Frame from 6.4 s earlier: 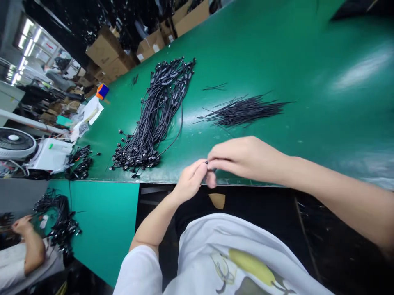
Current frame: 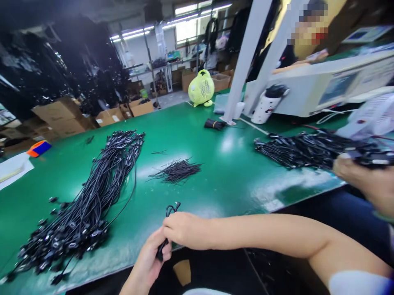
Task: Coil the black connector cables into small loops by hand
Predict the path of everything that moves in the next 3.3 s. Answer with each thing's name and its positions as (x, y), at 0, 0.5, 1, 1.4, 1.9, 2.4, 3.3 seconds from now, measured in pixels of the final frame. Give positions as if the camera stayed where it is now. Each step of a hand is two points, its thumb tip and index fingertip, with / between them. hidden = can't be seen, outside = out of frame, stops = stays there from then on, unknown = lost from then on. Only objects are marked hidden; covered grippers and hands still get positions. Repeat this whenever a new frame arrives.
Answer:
black connector cable: (166, 228) (176, 225) (162, 216) (159, 226) (170, 221) (173, 208) (167, 209)
left hand: (171, 229)/(167, 235) (181, 231)/(172, 236) (162, 215)/(162, 210) (168, 223)/(172, 225) (167, 223)/(169, 224) (170, 225)/(171, 210) (167, 210)/(163, 203)
right hand: (165, 241)/(169, 234) (175, 244)/(185, 241) (165, 217)/(168, 221) (166, 224)/(170, 230) (169, 211)/(173, 217) (170, 213)/(177, 221) (174, 213)/(172, 203)

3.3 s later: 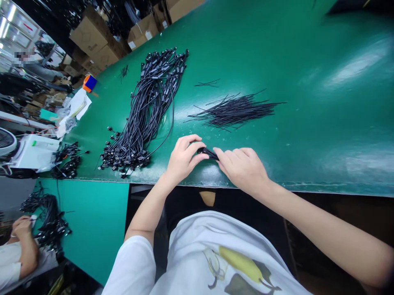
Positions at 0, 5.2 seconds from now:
black connector cable: (209, 154) outside
left hand: (209, 156)/(206, 147) (188, 161)/(196, 164)

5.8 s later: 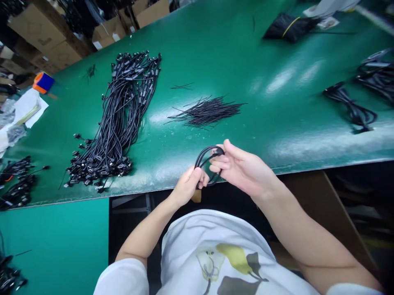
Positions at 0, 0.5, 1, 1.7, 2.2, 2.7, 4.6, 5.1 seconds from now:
black connector cable: (208, 162) (221, 161) (218, 171) (196, 160) (178, 157) (181, 155) (197, 153) (206, 152)
left hand: (204, 171)/(202, 180) (223, 174)/(220, 175) (227, 174)/(223, 185) (196, 162)/(198, 171) (179, 159)/(182, 165) (186, 157)/(187, 157) (198, 153)/(198, 150) (207, 164)/(214, 166)
right hand: (220, 142)/(218, 155) (228, 139)/(219, 148) (220, 139)/(212, 150) (192, 126)/(191, 136) unknown

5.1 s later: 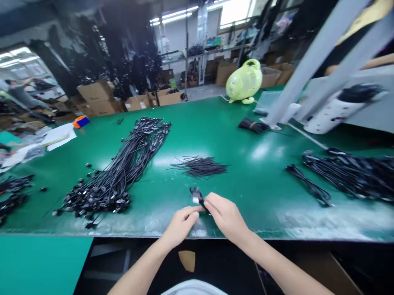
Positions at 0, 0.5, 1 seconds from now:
black connector cable: (199, 199) (196, 214) (196, 206)
left hand: (199, 211)/(207, 215) (187, 205)/(200, 221) (195, 210)/(197, 198)
right hand: (206, 202)/(207, 210) (194, 205)/(200, 213) (191, 212)/(197, 221)

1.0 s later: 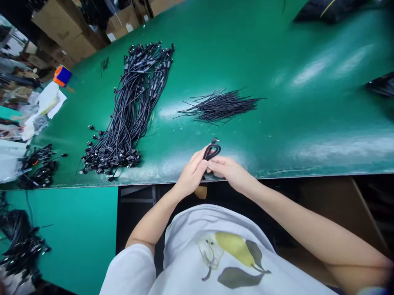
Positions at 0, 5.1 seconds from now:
left hand: (209, 161)/(211, 147) (193, 160)/(202, 164)

